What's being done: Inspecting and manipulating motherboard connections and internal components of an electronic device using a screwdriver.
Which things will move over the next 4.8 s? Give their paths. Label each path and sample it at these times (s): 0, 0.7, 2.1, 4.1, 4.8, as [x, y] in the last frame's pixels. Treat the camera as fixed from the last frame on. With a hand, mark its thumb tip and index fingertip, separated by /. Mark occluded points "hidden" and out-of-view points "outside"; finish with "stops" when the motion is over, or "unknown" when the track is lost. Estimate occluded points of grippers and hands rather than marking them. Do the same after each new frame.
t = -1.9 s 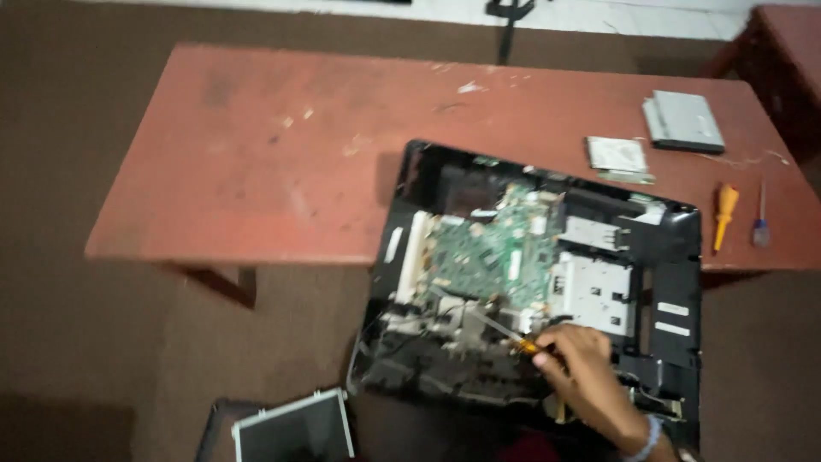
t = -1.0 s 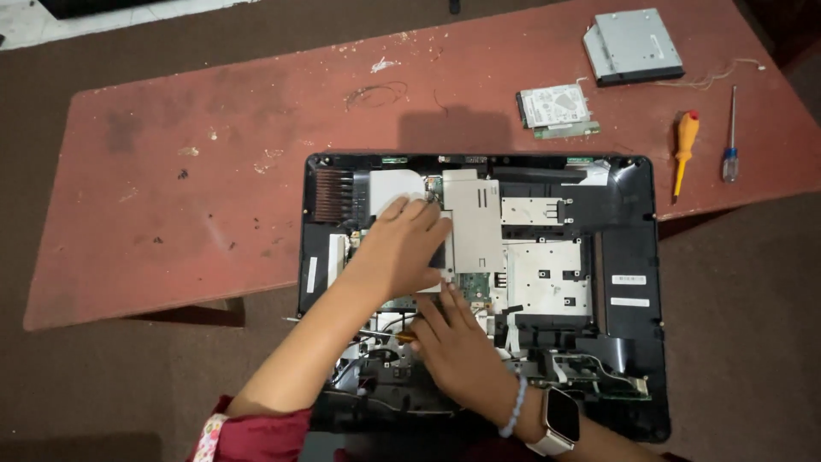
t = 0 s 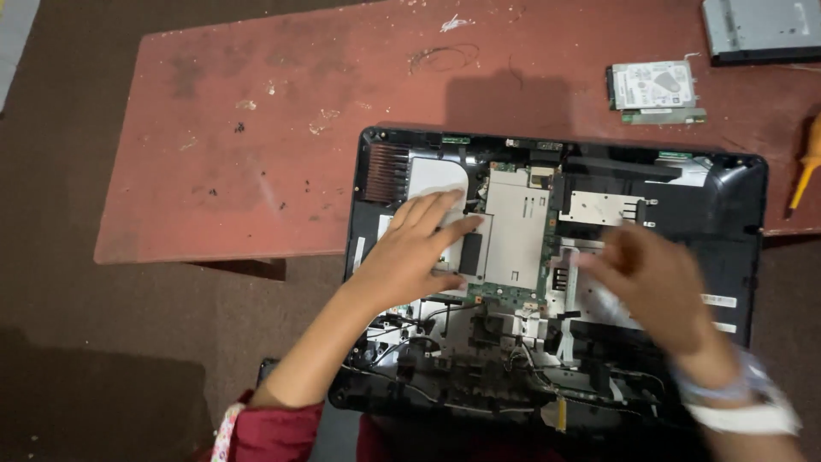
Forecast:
long screwdriver with translucent orange handle: [468, 324] [440, 308] [452, 313] [589, 306] [553, 295]
silver metal motherboard shield: [481, 231] [456, 202] [450, 186] [432, 322] [434, 313]
left hand: [464, 284]/[478, 221] [429, 260]/[428, 212] [438, 262]/[436, 221] [414, 279]/[492, 274] [410, 281]/[493, 274]
right hand: [571, 266]/[604, 274] [465, 281]/[484, 269] [465, 280]/[484, 266] [649, 328]/[612, 288] [598, 310]/[578, 268]

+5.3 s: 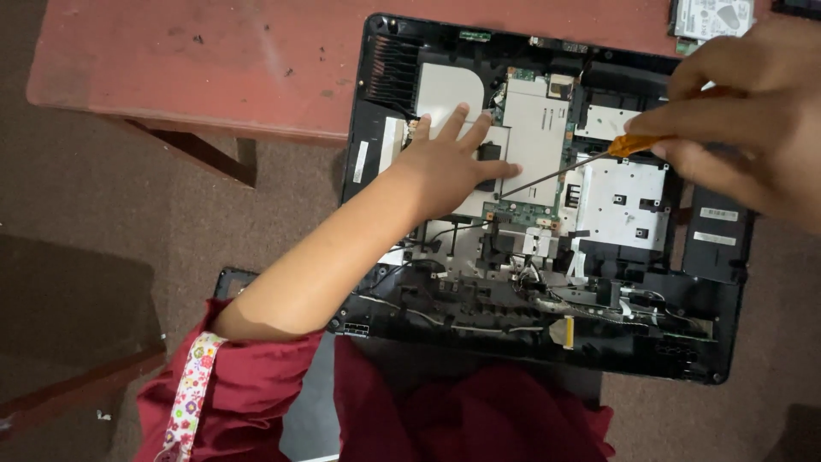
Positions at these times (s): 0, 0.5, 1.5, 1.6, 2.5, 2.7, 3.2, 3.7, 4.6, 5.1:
long screwdriver with translucent orange handle: [603, 154] [602, 152] [591, 156] [568, 175] hidden hidden [532, 191] [542, 195] [540, 204] [541, 233]
left hand: [422, 167]/[516, 166] [420, 167]/[517, 168] [419, 172]/[513, 168] [446, 194]/[518, 158] [532, 204]/[550, 188] [553, 241]/[560, 194] [547, 205]/[554, 169] [550, 242]/[556, 181] [550, 218]/[582, 194] [541, 234]/[573, 214]
right hand: [652, 157]/[630, 116] [651, 153]/[627, 111] [641, 159]/[619, 128] [599, 186]/[590, 141] [564, 226]/[542, 195] [533, 186]/[575, 189] [606, 183]/[569, 160] [573, 196]/[621, 182] [555, 227]/[572, 162] [527, 267]/[593, 242]

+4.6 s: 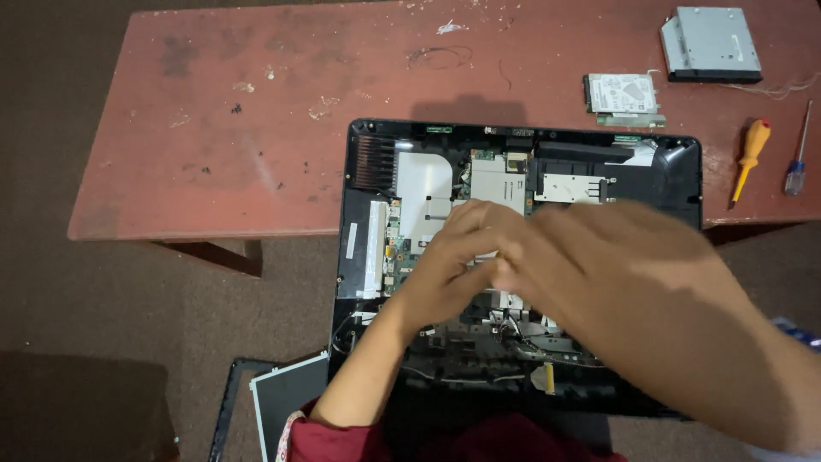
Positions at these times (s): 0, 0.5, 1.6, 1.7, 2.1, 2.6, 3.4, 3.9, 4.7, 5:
long screwdriver with translucent orange handle: [498, 258] [504, 280] [457, 230] [456, 230] [453, 232] [455, 228] [463, 219] [494, 303] [498, 289] [503, 285]
left hand: [508, 268]/[536, 244] [504, 281]/[529, 262] [451, 239]/[431, 295] [455, 241]/[433, 294] [456, 244]/[432, 295] [466, 244]/[438, 292] [515, 254]/[481, 270] [465, 296]/[506, 287] [478, 302]/[509, 276] [496, 300]/[507, 275]
right hand: [506, 278]/[513, 227] [494, 310]/[548, 284] [464, 207]/[478, 142] [463, 208]/[478, 142] [462, 208]/[477, 144] [463, 206]/[478, 143] [467, 200]/[480, 141] [512, 324]/[527, 315] [520, 338]/[500, 291] [513, 313]/[559, 290]

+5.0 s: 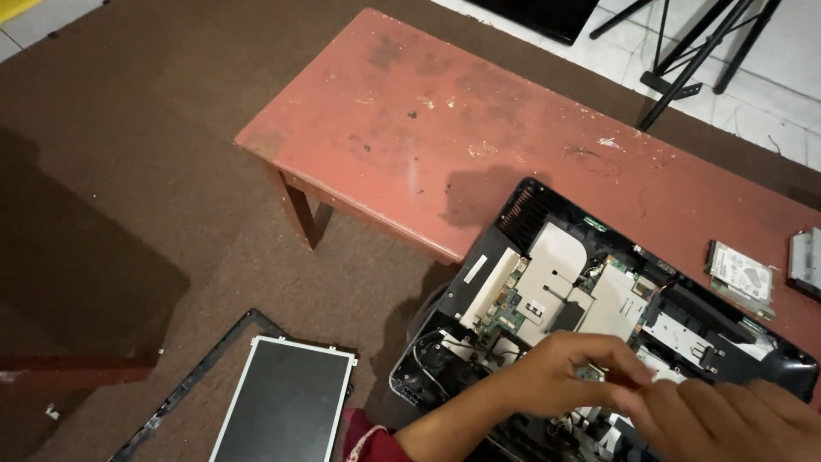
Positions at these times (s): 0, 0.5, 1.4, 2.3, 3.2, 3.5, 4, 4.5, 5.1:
long screwdriver with translucent orange handle: [629, 385] [633, 388] [615, 342] [621, 347] [623, 298] [637, 299] [612, 303] [582, 315] hidden
left hand: [629, 395]/[646, 379] [621, 378]/[634, 377] [619, 348]/[628, 341] [616, 328]/[636, 328] [594, 310]/[613, 321] [644, 301]/[628, 323] [611, 316]/[594, 330] [590, 325]/[576, 334] [726, 291]/[698, 297]
right hand: [621, 415]/[674, 419] [626, 416]/[648, 387] [591, 357]/[655, 366] [624, 372]/[659, 350] [655, 308]/[654, 294] [662, 327]/[700, 300] [701, 344]/[725, 317] [676, 338]/[695, 309] [739, 335]/[728, 295]

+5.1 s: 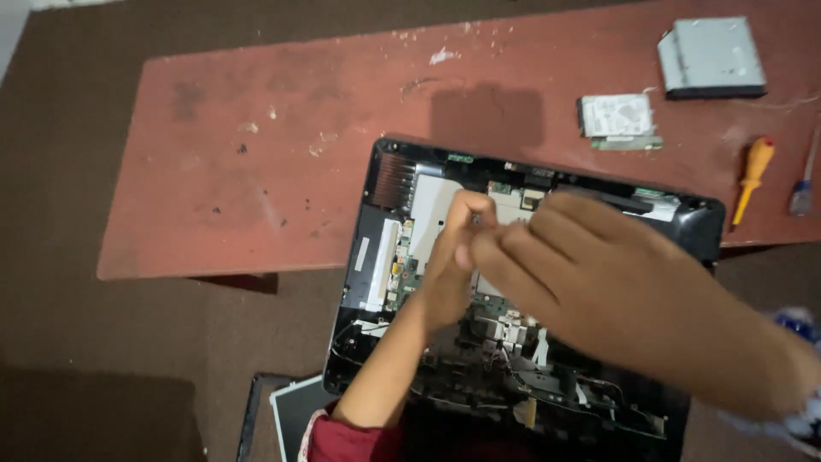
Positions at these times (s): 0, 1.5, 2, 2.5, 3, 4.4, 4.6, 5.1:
black open computer chassis: [523, 305] [523, 305] [523, 305] [523, 305] [523, 305] [501, 336] [499, 299] [501, 302]
long screwdriver with translucent orange handle: hidden [491, 254] [513, 263] hidden hidden outside [817, 317] [734, 116]
left hand: [472, 247]/[497, 234] [470, 258]/[505, 235] [510, 265]/[522, 236] [487, 259]/[503, 243] [497, 258]/[515, 240] [341, 356]/[343, 372] [342, 322]/[338, 338] [345, 331]/[340, 346]
right hand: [528, 264]/[491, 239] [509, 273]/[533, 247] [487, 297]/[541, 273] [508, 282]/[466, 256] [503, 292]/[480, 250] outside [728, 185]/[740, 164] [630, 152]/[637, 140]

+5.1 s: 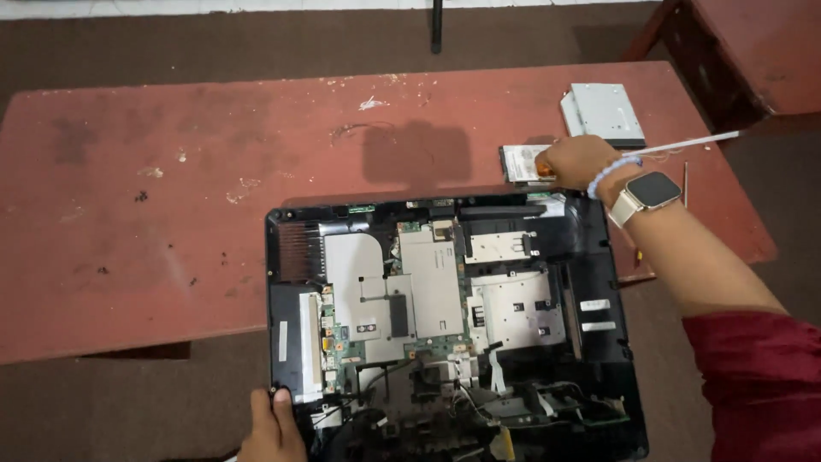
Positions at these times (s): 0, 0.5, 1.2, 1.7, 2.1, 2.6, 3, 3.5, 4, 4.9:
black open computer chassis: [449, 336] [453, 339] [465, 323] [453, 327] [446, 331] stops
long screwdriver with translucent orange handle: [629, 154] [622, 155] hidden hidden [513, 415] [573, 448] [526, 425] [499, 414] outside outside
small narrow green circuit board: [539, 185] [535, 178] [543, 182] [483, 285] [405, 419] [523, 416] [415, 428] [391, 415] [417, 409] [425, 411]
left hand: [285, 391]/[280, 409] [288, 390]/[285, 410] [288, 388]/[285, 405] [288, 389]/[287, 393] [332, 420]/[326, 403] [371, 394]/[371, 403] [378, 395]/[366, 398] [374, 408]/[368, 404] [392, 410]/[393, 409] [395, 408]/[399, 406]
right hand: [551, 186]/[555, 175] [547, 181]/[552, 174] [546, 188]/[564, 181] [563, 268]/[554, 264] [430, 434]/[424, 409] [535, 433]/[541, 410] [440, 443]/[435, 422] [420, 421]/[413, 410] outside/[490, 423] outside/[457, 426]

